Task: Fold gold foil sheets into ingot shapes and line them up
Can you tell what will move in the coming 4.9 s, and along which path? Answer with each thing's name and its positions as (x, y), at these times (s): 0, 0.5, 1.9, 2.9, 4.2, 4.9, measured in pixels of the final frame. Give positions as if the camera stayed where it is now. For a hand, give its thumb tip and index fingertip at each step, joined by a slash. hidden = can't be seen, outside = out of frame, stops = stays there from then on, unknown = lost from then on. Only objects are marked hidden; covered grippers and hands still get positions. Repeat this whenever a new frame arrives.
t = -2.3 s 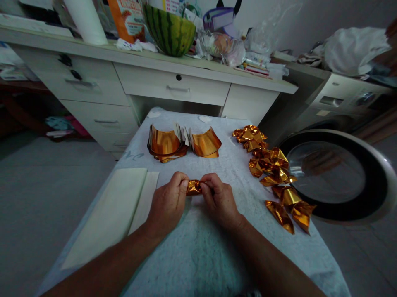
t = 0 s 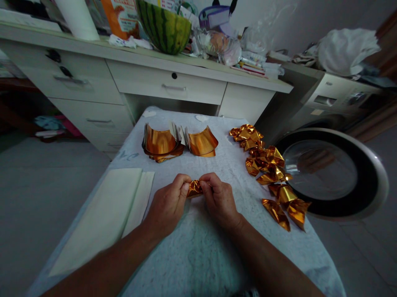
left hand: (189, 185)/(191, 186) (189, 183)/(192, 186) (188, 183)/(192, 186) (186, 181)/(188, 185) (191, 184)/(188, 183) (188, 179)/(187, 178)
right hand: (202, 181)/(199, 184) (202, 182)/(198, 181) (202, 182)/(199, 184) (206, 185)/(202, 174) (209, 184)/(208, 182) (207, 182)/(208, 181)

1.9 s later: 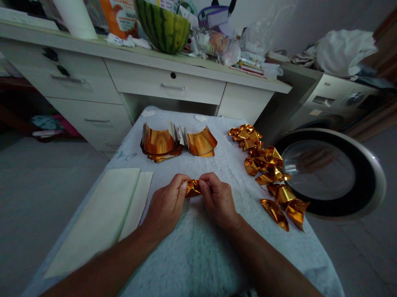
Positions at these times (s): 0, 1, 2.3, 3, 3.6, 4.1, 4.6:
gold foil ingot: (193, 188) (193, 189) (196, 184) (195, 182) (193, 174) (193, 170) (229, 168)
left hand: (187, 183)/(190, 186) (184, 181)/(187, 185) (189, 185)/(187, 183) (187, 179)/(185, 178) (186, 179)/(184, 170) (187, 182)/(185, 171) (188, 184)/(187, 175)
right hand: (201, 182)/(198, 185) (205, 185)/(201, 175) (207, 184)/(207, 182) (206, 182)/(207, 181) (208, 182)/(199, 183) (210, 179)/(198, 179) (242, 177)/(236, 175)

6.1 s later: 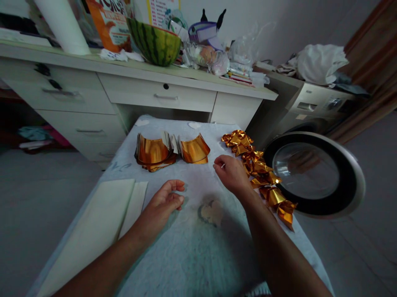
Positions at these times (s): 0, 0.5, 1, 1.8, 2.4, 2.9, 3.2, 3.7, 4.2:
gold foil sheet with white back: (194, 150) (195, 150) (198, 152) (200, 176) (196, 177) (199, 174) (195, 182) (186, 194) (187, 201)
left hand: (184, 196)/(184, 187) (184, 196)/(185, 187) (184, 195)/(184, 187) (172, 185)/(175, 182) (179, 187)/(173, 178) (180, 188)/(172, 174) (176, 185)/(172, 171) (176, 185)/(170, 174) (177, 196)/(177, 180)
right hand: (215, 166)/(214, 167) (206, 151)/(211, 154) (214, 151)/(210, 153) (221, 166)/(223, 168) (220, 165)/(223, 168) (219, 169)/(220, 165) (216, 175)/(215, 172) (202, 202)/(197, 198) (204, 214)/(192, 209)

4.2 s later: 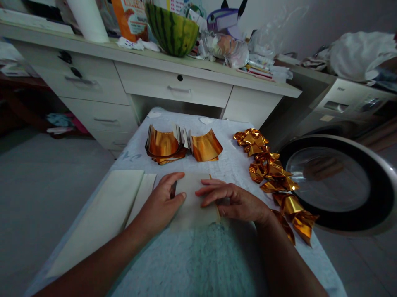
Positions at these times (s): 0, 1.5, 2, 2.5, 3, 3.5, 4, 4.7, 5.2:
gold foil sheet with white back: (195, 199) (198, 185) (197, 189) (198, 191) stops
left hand: (185, 192)/(186, 175) (191, 187)/(191, 174) (186, 181)/(185, 186) (184, 182)/(184, 186) (184, 183)/(184, 188) stops
right hand: (213, 216)/(201, 209) (211, 182)/(213, 181) (212, 182)/(215, 185) (213, 181)/(216, 185) (213, 179)/(216, 185) stops

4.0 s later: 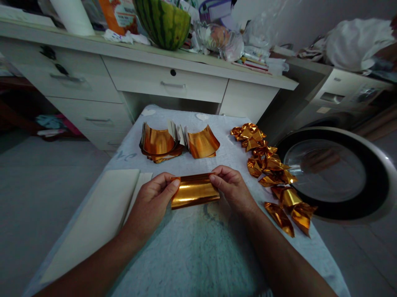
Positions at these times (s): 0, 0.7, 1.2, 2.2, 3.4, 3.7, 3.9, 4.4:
left hand: (181, 180)/(181, 188) (180, 181)/(181, 187) (180, 180)/(181, 187) (180, 182)/(180, 186) (178, 188)/(180, 186) (178, 189)/(180, 184) (178, 187)/(182, 179) (196, 202)/(194, 193)
right hand: (209, 176)/(213, 181) (210, 176)/(213, 183) (212, 175)/(214, 184) (211, 175)/(213, 182) (207, 182)/(209, 190) (206, 182)/(208, 188) (206, 182)/(208, 187) (207, 182)/(209, 178)

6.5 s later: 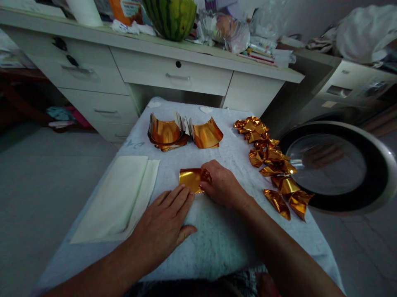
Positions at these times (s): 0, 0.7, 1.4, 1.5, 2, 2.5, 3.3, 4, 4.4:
left hand: (193, 224)/(194, 196) (189, 219)/(188, 197) (187, 218)/(188, 199) (188, 214)/(188, 202) (193, 196)/(193, 193) (191, 186)/(191, 191) (188, 182)/(186, 188) (186, 181)/(182, 187) (186, 181)/(181, 187)
right hand: (203, 182)/(201, 174) (197, 189)/(196, 166) (223, 185)/(221, 159) (227, 181)/(223, 165) (209, 192)/(204, 190) (208, 184)/(207, 187) (210, 181)/(211, 185) stops

